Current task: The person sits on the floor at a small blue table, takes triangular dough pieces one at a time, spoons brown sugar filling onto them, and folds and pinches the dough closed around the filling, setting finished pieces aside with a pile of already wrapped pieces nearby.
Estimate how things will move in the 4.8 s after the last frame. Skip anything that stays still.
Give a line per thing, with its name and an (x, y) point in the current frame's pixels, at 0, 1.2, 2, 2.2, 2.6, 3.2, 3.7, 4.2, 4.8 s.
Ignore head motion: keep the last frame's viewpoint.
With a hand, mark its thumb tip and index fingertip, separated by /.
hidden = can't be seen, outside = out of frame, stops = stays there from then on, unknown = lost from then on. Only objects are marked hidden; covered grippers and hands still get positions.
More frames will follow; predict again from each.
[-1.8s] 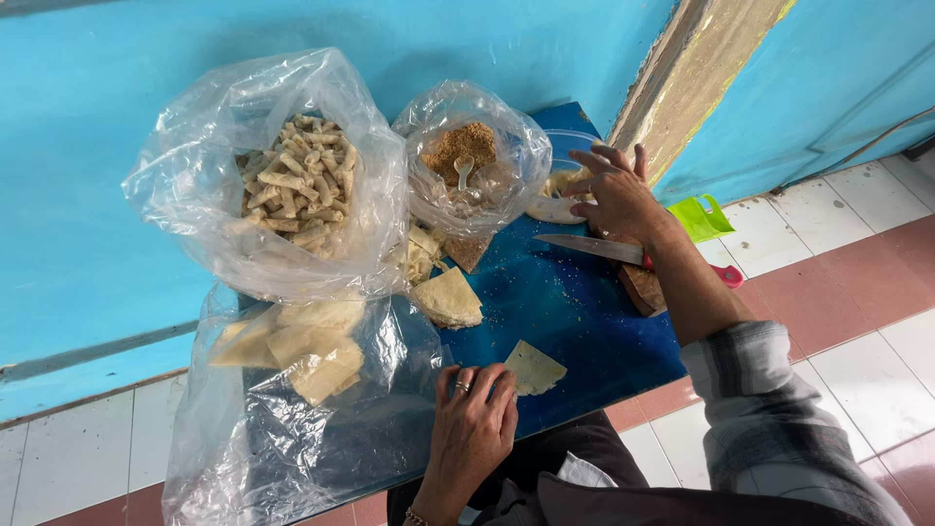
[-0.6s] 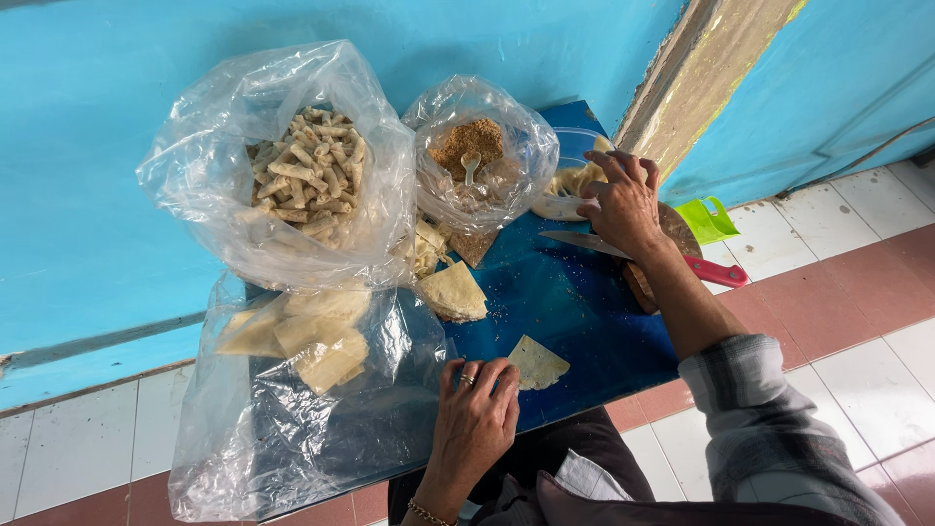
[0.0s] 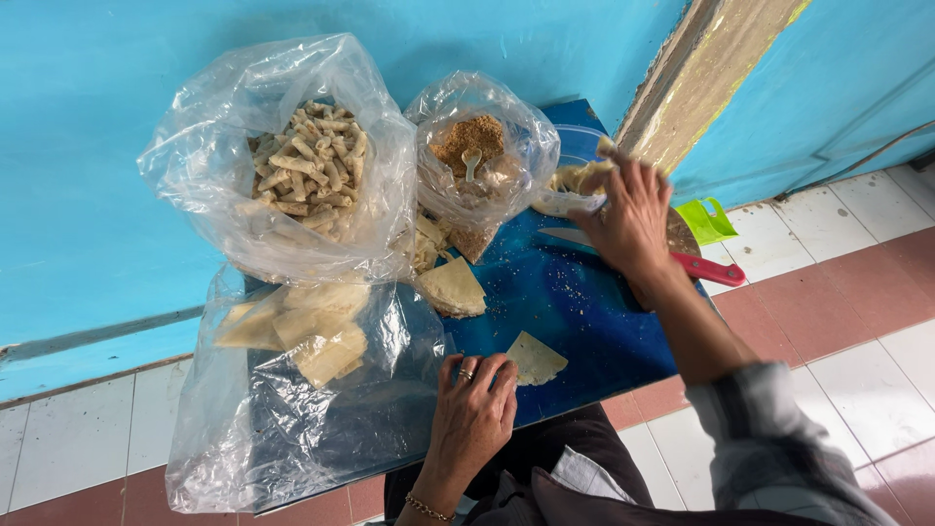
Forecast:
left hand: (512, 387)/(512, 370) (512, 385)/(510, 368) (514, 385)/(505, 368) (529, 398)/(521, 373) (525, 396)/(520, 370) stops
right hand: (575, 220)/(591, 193) (570, 356)/(534, 333) (556, 338)/(524, 330) (558, 355)/(522, 334) (560, 343)/(527, 325) (557, 362)/(519, 347) (576, 262)/(565, 242) (538, 377)/(525, 341) (535, 370)/(527, 337)

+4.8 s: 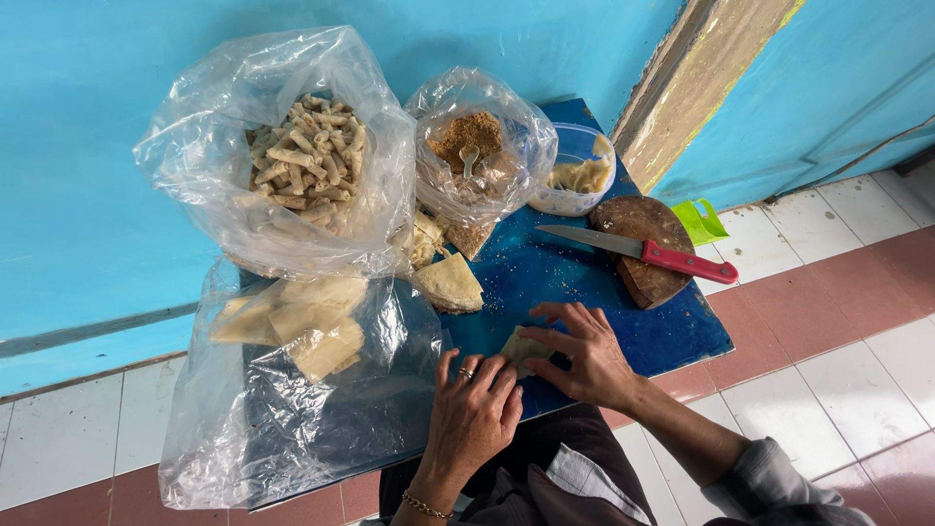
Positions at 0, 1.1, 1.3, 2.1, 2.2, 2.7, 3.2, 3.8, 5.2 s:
small plastic spoon: (467, 159) hidden hidden (482, 163) (488, 169) (545, 356) (541, 353) (551, 351) hidden
left hand: (518, 389)/(512, 372) (531, 406)/(527, 381) (514, 382)/(509, 367) (533, 401)/(530, 379) (516, 384)/(515, 367) (500, 358)/(495, 341) (520, 356)/(511, 325) (503, 377)/(502, 364) (492, 374)/(485, 371)
right hand: (531, 367)/(523, 334) (471, 158)/(481, 152) (473, 149)/(473, 143) (500, 161)/(494, 159) (515, 176)/(508, 174) (575, 359)/(562, 348) (580, 364)/(557, 348) (587, 356)/(573, 344) (545, 373)/(555, 361)

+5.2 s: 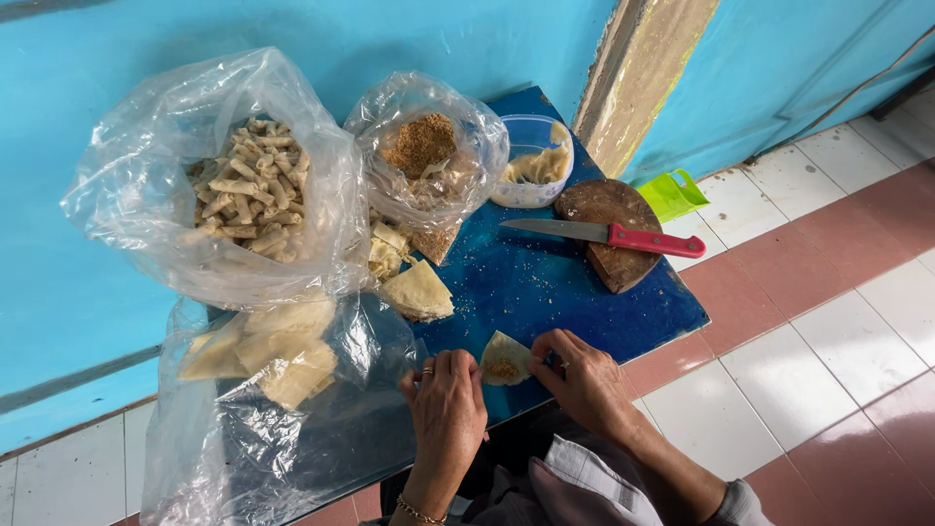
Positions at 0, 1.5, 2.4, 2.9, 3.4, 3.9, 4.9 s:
triangular dough wrapper: (505, 361) (498, 347) (496, 343) (497, 343) (495, 342) (495, 340) (493, 325)
left hand: (479, 374)/(472, 372) (490, 354)/(483, 346) (486, 348)/(484, 351) (487, 356)/(493, 346) (493, 357)/(493, 344) (493, 352)/(491, 337) (489, 333)/(486, 323)
right hand: (532, 366)/(541, 353) (516, 377)/(500, 360) (505, 365)/(498, 354) (504, 356)/(507, 349) (505, 354)/(506, 343) (507, 350)/(503, 342) (517, 333)/(499, 323)

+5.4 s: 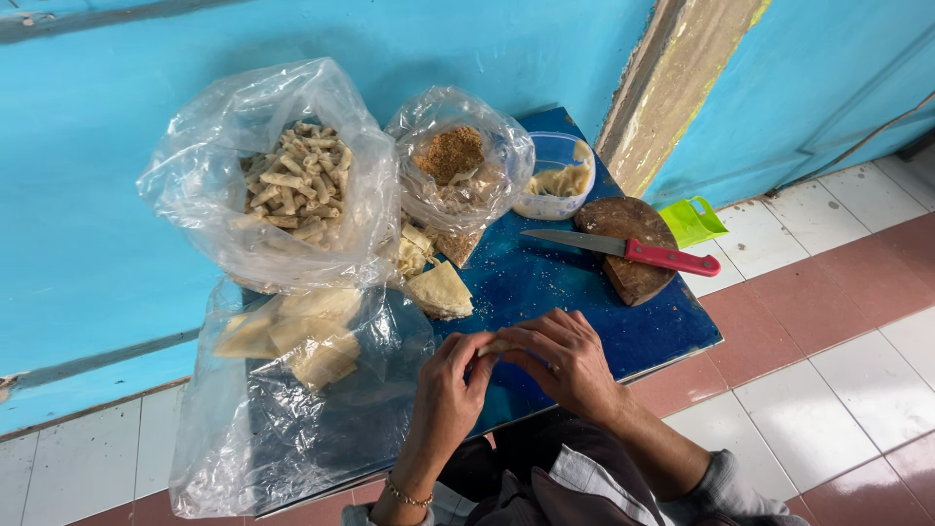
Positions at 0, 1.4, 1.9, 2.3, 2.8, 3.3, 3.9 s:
triangular dough wrapper: (486, 351) (440, 321) hidden hidden hidden hidden hidden
triangular dough wrapper: (440, 288) (440, 288) (440, 288) (435, 291) (434, 289) (441, 290) (443, 268)
left hand: (494, 354)/(493, 335) (451, 387)/(423, 348) (417, 387)/(412, 370) (422, 347)/(425, 332) (430, 330)/(431, 317) (433, 338)/(438, 298) (438, 333)/(442, 299)
right hand: (508, 359)/(504, 333) (457, 334)/(446, 324) (445, 187)/(432, 174) (459, 312)/(459, 293) (453, 298)/(455, 290) (451, 281)/(450, 275) (448, 275)/(461, 264)

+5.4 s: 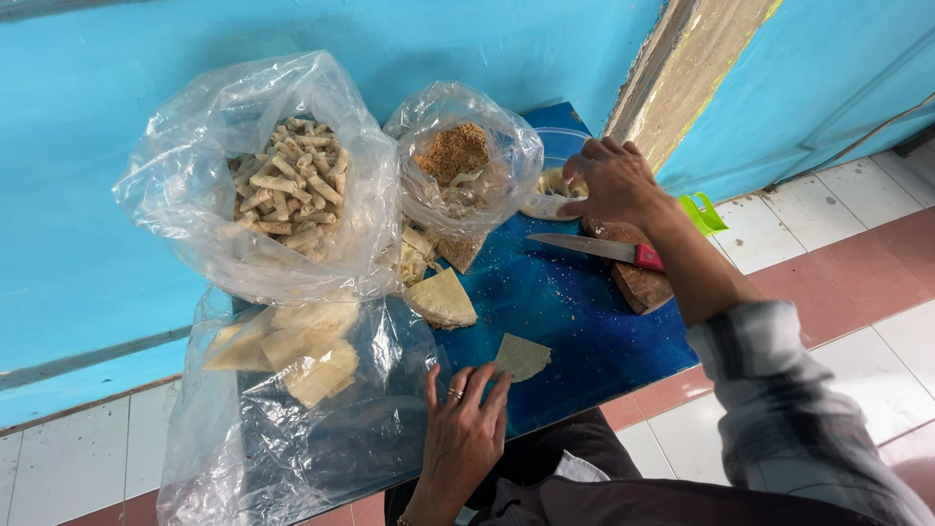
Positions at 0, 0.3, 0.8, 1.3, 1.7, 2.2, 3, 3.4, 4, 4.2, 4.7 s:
small plastic spoon: (467, 177) (467, 177) (467, 177) (467, 177) (467, 177) (462, 172) (476, 164) (502, 226) (528, 339) (528, 346) (528, 351)
left hand: (501, 405)/(504, 379) (500, 403)/(500, 377) (501, 402)/(501, 379) (501, 403)/(501, 379) (502, 404)/(503, 382) (497, 393)/(494, 375) (495, 390)/(492, 374) (483, 386)/(486, 372) (503, 349)/(488, 323) (509, 355)/(493, 325) (480, 371)/(473, 355)
right hand: (562, 218)/(567, 186) (567, 322)/(536, 303) (554, 351)/(514, 335) (570, 359)/(521, 344) (520, 213)/(510, 189) (478, 154)/(474, 157) (501, 158)/(496, 156) (546, 215)/(534, 220) (567, 336)/(555, 328) (572, 352)/(559, 343) (573, 364)/(562, 356)

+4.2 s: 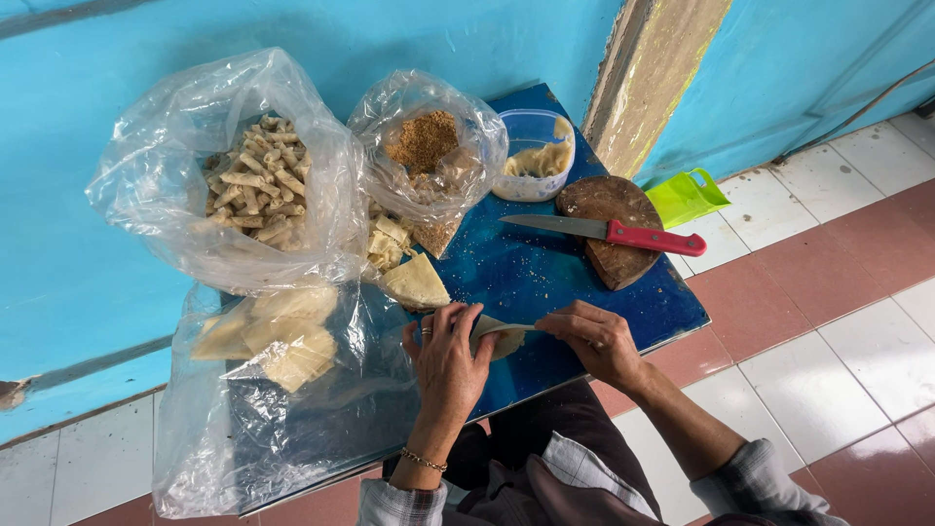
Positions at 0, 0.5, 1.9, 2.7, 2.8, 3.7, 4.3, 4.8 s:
triangular dough wrapper: (501, 339) (493, 342) (500, 341) (492, 330) stops
left hand: (495, 337)/(478, 309) (467, 354)/(459, 338) (488, 357)/(483, 338) (486, 345)/(484, 342) (488, 339)/(482, 339) (485, 334)/(481, 333) (486, 333)/(483, 332) (485, 331)/(487, 319)
right hand: (557, 331)/(542, 323) (558, 343)/(546, 336) (523, 339)/(529, 331) (501, 351)/(495, 337) (499, 344)/(493, 335) (498, 341)/(500, 330) (501, 339)/(501, 326) (500, 333)/(499, 322)

